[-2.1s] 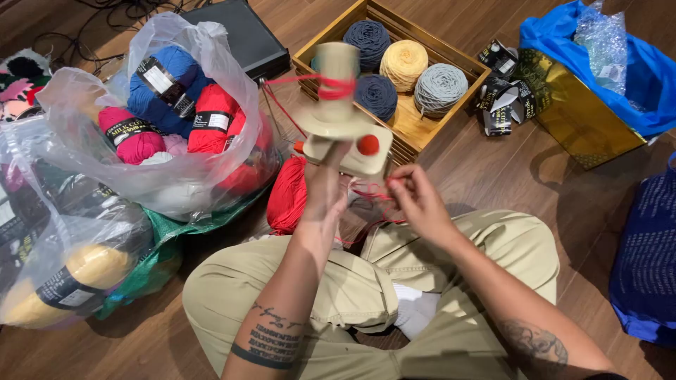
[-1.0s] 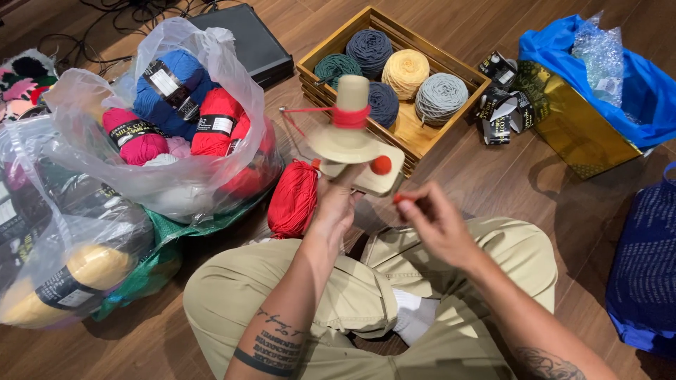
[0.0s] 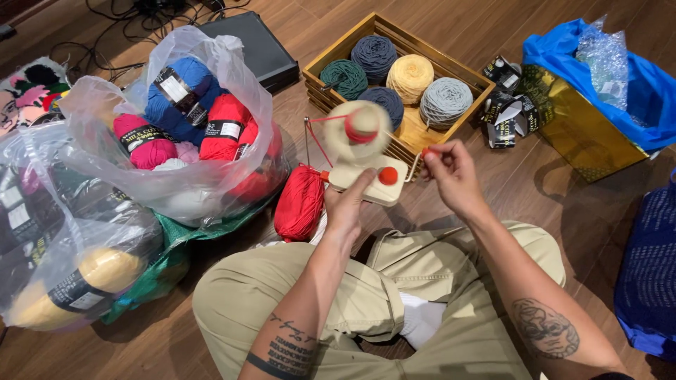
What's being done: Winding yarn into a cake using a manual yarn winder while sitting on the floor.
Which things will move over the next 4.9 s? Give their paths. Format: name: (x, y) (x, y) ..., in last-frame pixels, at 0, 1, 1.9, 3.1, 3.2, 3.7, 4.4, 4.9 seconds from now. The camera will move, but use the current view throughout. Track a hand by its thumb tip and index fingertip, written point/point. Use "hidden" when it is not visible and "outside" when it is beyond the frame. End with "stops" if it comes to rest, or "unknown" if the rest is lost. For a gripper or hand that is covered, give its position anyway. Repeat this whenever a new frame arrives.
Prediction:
cream manual yarn winder: (362, 156) (355, 150) (354, 149) (346, 145) (353, 148) (348, 145) (352, 142) (362, 147)
left hand: (374, 170)/(354, 167) (370, 160)/(353, 157) (369, 159)/(351, 156) (348, 152)/(331, 150) (364, 162)/(346, 159) (356, 155)/(338, 154) (360, 148)/(341, 141) (368, 160)/(350, 152)
right hand: (429, 153)/(431, 146) (435, 143)/(436, 133) (421, 145)/(425, 133) (386, 199)/(388, 191) (403, 179)/(405, 172) (389, 205)/(391, 195) (397, 181)/(398, 173) (427, 141)/(429, 133)

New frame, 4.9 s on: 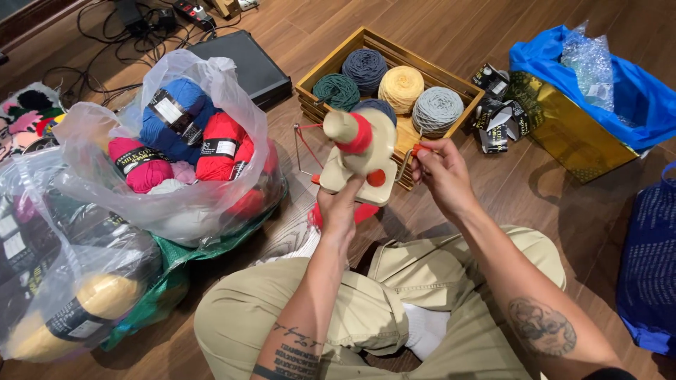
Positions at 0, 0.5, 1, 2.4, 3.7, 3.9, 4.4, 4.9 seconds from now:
cream manual yarn winder: (358, 158) (339, 148) (353, 162) (362, 162) (343, 179) (355, 175) (355, 165) (356, 166)
left hand: (364, 171)/(346, 163) (349, 164)/(326, 157) (362, 171)/(340, 158) (368, 178)/(350, 170) (370, 183)/(352, 159) (372, 183)/(353, 164) (373, 180)/(350, 162) (375, 181)/(358, 165)
right hand: (422, 150)/(423, 142) (387, 207)/(389, 195) (421, 151)/(422, 145) (428, 152)/(430, 145) (430, 144)/(429, 133) (431, 146)/(431, 134) (433, 145)/(434, 134) (443, 155)/(444, 143)

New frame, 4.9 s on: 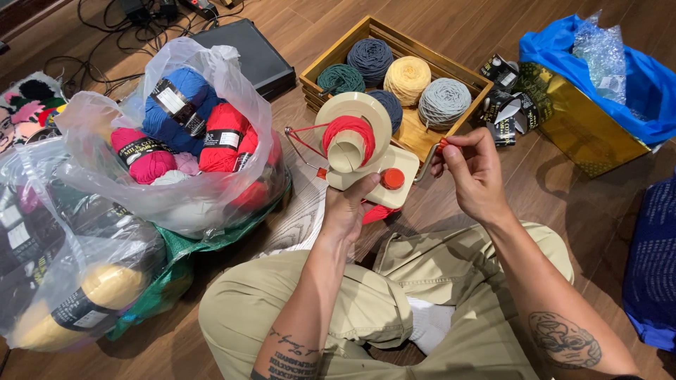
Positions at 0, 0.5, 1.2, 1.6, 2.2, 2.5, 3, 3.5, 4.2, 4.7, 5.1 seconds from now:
cream manual yarn winder: (361, 158) (354, 152) (359, 158) (358, 157) (372, 162) (383, 159) (383, 161) (386, 161) (373, 152) (362, 148) (351, 141)
left hand: (381, 173)/(363, 158) (371, 170)/(354, 158) (373, 173)/(358, 164) (372, 172)/(353, 167) (382, 174)/(373, 167) (389, 176)/(375, 163) (381, 183)/(344, 138) (386, 184)/(376, 158) (375, 168)/(374, 152) (366, 165)/(361, 155) (352, 161)/(351, 154)
right hand: (451, 147)/(452, 135) (417, 188)/(421, 178) (438, 143)/(438, 133) (422, 191)/(424, 176) (385, 204)/(414, 138) (397, 199)/(421, 143) (397, 206)/(411, 141) (368, 203)/(375, 223) (366, 221)/(364, 226) (448, 144)/(423, 151) (417, 187)/(405, 179)

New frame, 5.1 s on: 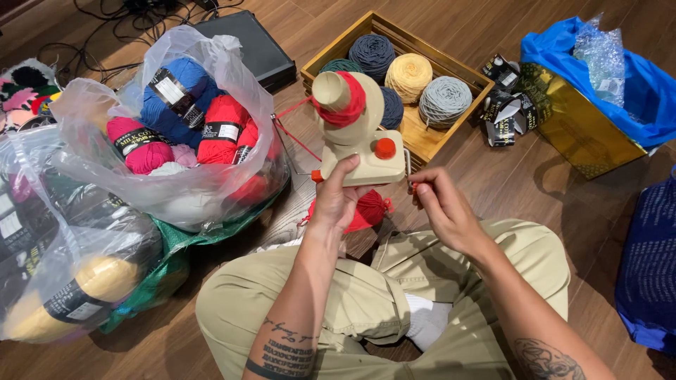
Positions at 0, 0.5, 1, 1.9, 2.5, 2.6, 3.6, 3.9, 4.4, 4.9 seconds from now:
cream manual yarn winder: (356, 137) (380, 150) (359, 137) (351, 137) (351, 136) (353, 140) (358, 148) (365, 150) (352, 136) (375, 155)
left hand: (356, 157)/(355, 150) (384, 178)/(377, 166) (365, 162)/(358, 153) (358, 164)/(344, 146) (353, 162)/(341, 146) (351, 162)/(337, 145) (368, 175)/(358, 159) (375, 175)/(364, 157) (352, 166)/(344, 151) (376, 177)/(364, 160)
right hand: (422, 186)/(410, 177) (451, 125)/(448, 125) (421, 166)/(417, 162) (421, 181)/(418, 174) (424, 150)/(421, 143) (423, 162)/(421, 154) (429, 121)/(428, 113) (442, 120)/(441, 112) (421, 153)/(425, 143) (423, 140)/(424, 137)

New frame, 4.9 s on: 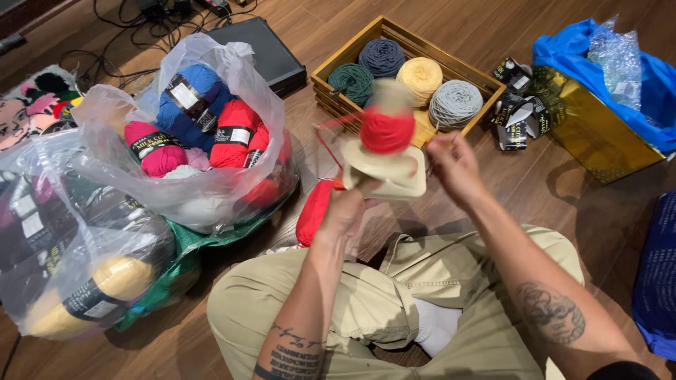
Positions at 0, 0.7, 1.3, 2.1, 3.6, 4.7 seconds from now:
cream manual yarn winder: (382, 156) (381, 128) (373, 127) (378, 129) (378, 140) (411, 131)
left hand: (384, 178)/(372, 161) (381, 163)/(381, 153) (379, 158)/(364, 134) (377, 158)/(367, 140) (388, 161)/(381, 153) (421, 155)/(406, 144)
right hand: (431, 142)/(432, 139) (430, 164)/(430, 157) (445, 173)/(448, 167) (432, 186)/(434, 174) (438, 166)/(436, 159) (479, 114)/(480, 106)

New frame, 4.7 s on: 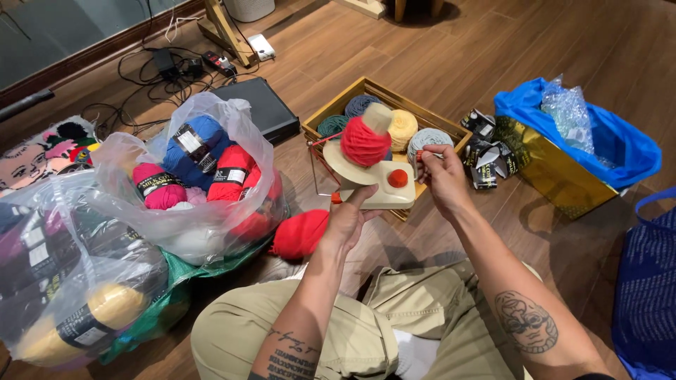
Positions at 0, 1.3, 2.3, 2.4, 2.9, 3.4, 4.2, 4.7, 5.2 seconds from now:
cream manual yarn winder: (370, 167) (351, 174) (334, 172) (343, 170) (357, 183) (342, 171) (343, 183) (359, 179) (359, 170)
left hand: (376, 186)/(366, 178) (360, 190)/(348, 180) (339, 190)/(333, 183) (341, 191)/(336, 183) (363, 205)/(355, 193) (346, 191)/(338, 179) (351, 202)/(340, 188) (361, 205)/(352, 191) (358, 191)/(348, 183)
right hand: (425, 153)/(427, 147) (416, 170)/(414, 163) (393, 198)/(390, 196) (394, 209)/(391, 204) (411, 156)/(409, 152) (397, 208)/(394, 202) (405, 166)/(402, 162) (409, 182)/(407, 178) (415, 182)/(413, 177)

